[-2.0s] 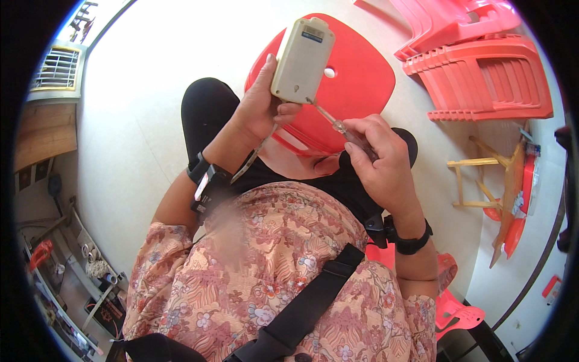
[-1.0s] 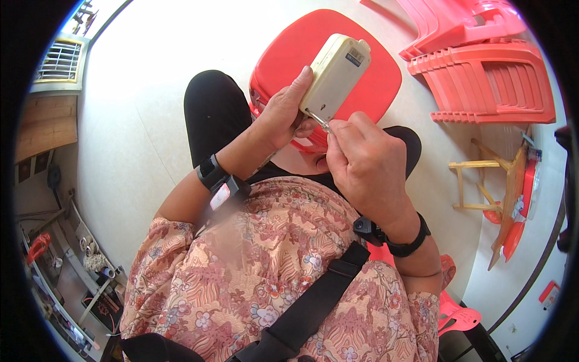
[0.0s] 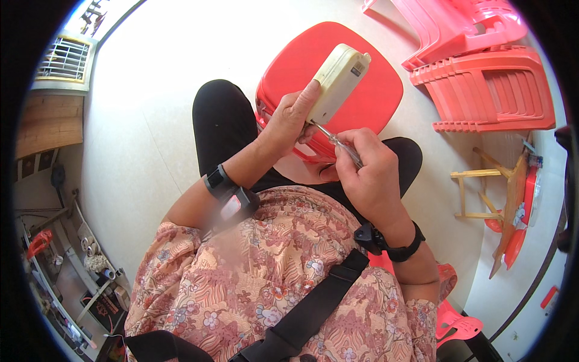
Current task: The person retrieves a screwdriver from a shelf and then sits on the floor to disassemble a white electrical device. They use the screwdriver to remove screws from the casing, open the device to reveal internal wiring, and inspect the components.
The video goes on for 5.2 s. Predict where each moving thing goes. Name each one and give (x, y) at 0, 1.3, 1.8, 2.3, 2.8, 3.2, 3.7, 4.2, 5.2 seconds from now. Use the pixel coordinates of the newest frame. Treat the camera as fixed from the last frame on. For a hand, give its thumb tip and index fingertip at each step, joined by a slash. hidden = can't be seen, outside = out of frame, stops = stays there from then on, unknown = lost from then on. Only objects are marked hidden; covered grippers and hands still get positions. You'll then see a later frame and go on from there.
left hand: (311, 79)/(328, 108) (309, 72)/(327, 106) (316, 77)/(330, 110) (318, 80)/(327, 108) (315, 80)/(322, 104) (320, 86)/(319, 98) (322, 85)/(323, 104) (320, 83)/(324, 104) (313, 81)/(325, 106)
right hand: (340, 148)/(343, 143) (343, 139)/(352, 124) (342, 145)/(350, 149) (343, 147)/(349, 150) (341, 140)/(338, 153) (346, 139)/(333, 156) (338, 149)/(341, 154) (340, 147)/(342, 153) (340, 146)/(350, 148)

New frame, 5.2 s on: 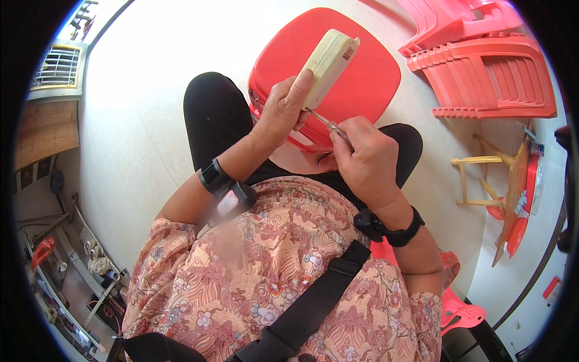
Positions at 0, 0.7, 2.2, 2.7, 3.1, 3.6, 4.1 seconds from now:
white power strip with cord: (327, 71) (327, 76) (333, 87) (327, 80) stops
left hand: (305, 68)/(320, 94) (301, 67)/(322, 97) (304, 77)/(331, 102) (301, 74)/(322, 104) (301, 76)/(322, 106) (299, 77)/(324, 99) (298, 74)/(320, 104)
right hand: (336, 134)/(347, 136) (334, 134)/(337, 129) (335, 131)/(348, 137) (334, 129)/(341, 136) (332, 135)/(343, 137) (335, 135)/(342, 135) (339, 123)/(343, 126)

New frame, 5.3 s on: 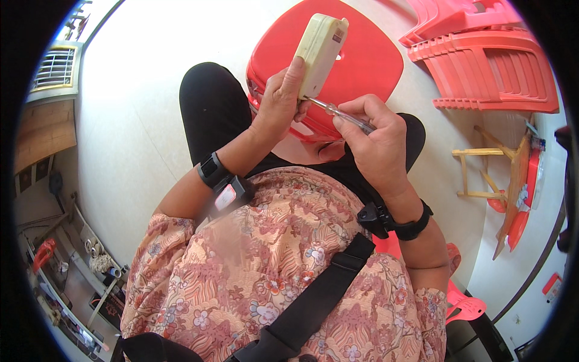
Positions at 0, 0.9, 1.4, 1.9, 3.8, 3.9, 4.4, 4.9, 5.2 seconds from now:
right hand: (340, 117)/(344, 113) (336, 124)/(351, 123) (338, 114)/(349, 87) (347, 111)/(360, 105) (347, 106)/(359, 89) (347, 106)/(360, 91) (348, 106)/(361, 91) (350, 104)/(361, 95) (348, 109)/(360, 93)

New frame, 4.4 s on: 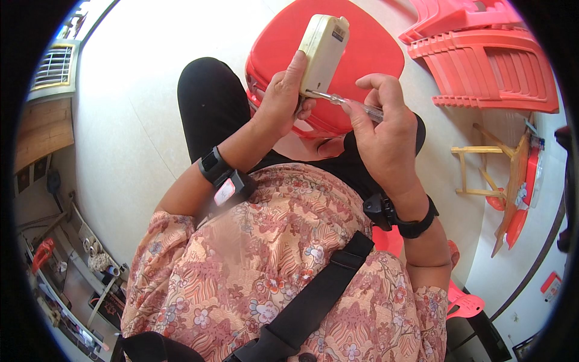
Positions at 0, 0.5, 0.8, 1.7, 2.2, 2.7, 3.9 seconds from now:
white power strip with cord: (321, 57) (325, 59) (323, 58) (323, 57) (323, 60) (315, 68) (324, 69)
clear-handled screwdriver: (344, 102) (345, 103) (346, 104) (341, 104) (338, 106) (379, 90) (367, 96)
left hand: (297, 53)/(322, 76) (300, 53)/(323, 77) (299, 53)/(322, 77) (296, 52)/(322, 72) (294, 51)/(324, 74) (285, 54)/(317, 81) (321, 68)/(326, 49)
right hand: (349, 102)/(363, 87) (351, 100)/(363, 92) (349, 106)/(361, 90) (345, 108)/(356, 95) (342, 116)/(351, 101) (384, 104)/(386, 96) (358, 100)/(352, 107)

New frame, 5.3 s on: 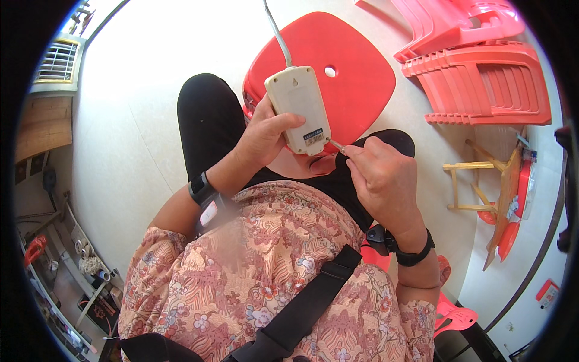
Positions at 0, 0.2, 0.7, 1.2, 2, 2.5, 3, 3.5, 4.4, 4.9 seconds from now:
clear-handled screwdriver: (346, 151) (344, 150) (352, 151) (346, 150) (347, 146) (352, 144) (358, 145) stops
right hand: (355, 165)/(354, 157) (356, 168)/(353, 154) (352, 155)/(360, 158) (353, 161)/(358, 160) (351, 143)/(360, 129) (355, 143)/(366, 125) (356, 143)/(366, 121) (356, 142)/(365, 119) (360, 141)/(368, 116) (364, 144)/(370, 125)

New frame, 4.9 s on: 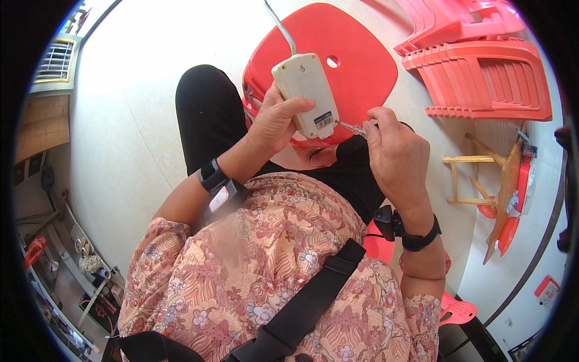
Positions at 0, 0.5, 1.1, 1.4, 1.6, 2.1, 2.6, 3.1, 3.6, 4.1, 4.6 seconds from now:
clear-handled screwdriver: (360, 131) (360, 130) (353, 149) (350, 147) (348, 148) (342, 148) (334, 146) (332, 144) (342, 145) (342, 142) (337, 140)
right hand: (367, 134)/(374, 115) (365, 140)/(372, 126) (358, 156)/(366, 150) (352, 154)/(362, 150) (349, 152)/(361, 150) (340, 154)/(353, 151) (346, 163)/(351, 154) (337, 143)/(351, 134) (339, 146)/(352, 121) (341, 145)/(350, 124) (343, 140)/(352, 125)

